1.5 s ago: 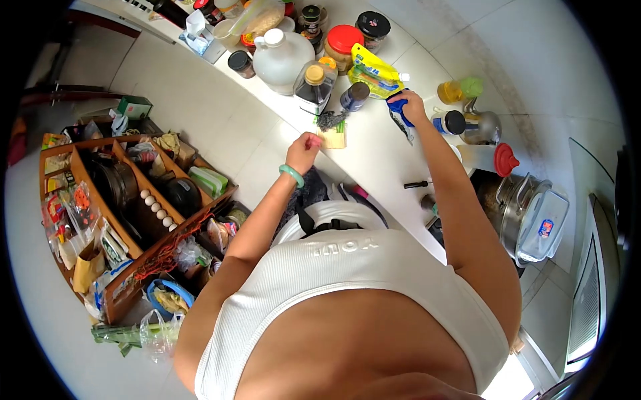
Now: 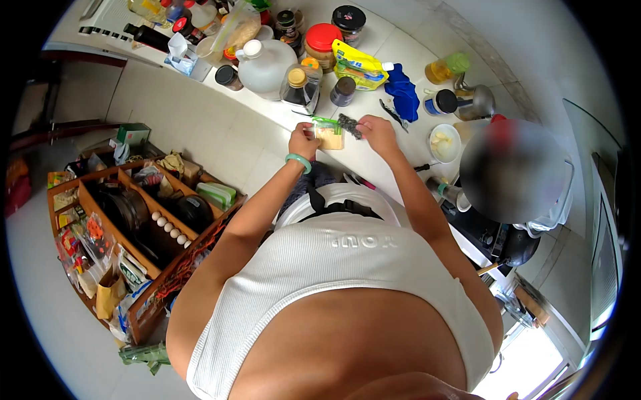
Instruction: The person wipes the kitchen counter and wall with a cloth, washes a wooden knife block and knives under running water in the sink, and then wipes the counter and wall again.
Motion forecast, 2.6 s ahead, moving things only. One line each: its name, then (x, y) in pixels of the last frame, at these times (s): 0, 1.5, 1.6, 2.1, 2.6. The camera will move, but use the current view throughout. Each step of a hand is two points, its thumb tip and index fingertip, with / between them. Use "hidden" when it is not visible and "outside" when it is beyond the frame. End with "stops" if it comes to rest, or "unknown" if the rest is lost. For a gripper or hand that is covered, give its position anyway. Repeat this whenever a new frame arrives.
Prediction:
dark steel wool scrubber: (350, 125) outside outside outside outside
left hand: (319, 137)/(310, 125) (379, 129)/(385, 122) (376, 130)/(381, 124) (379, 129)/(384, 123) (385, 129)/(391, 124)
right hand: (358, 126)/(360, 124) outside outside outside outside

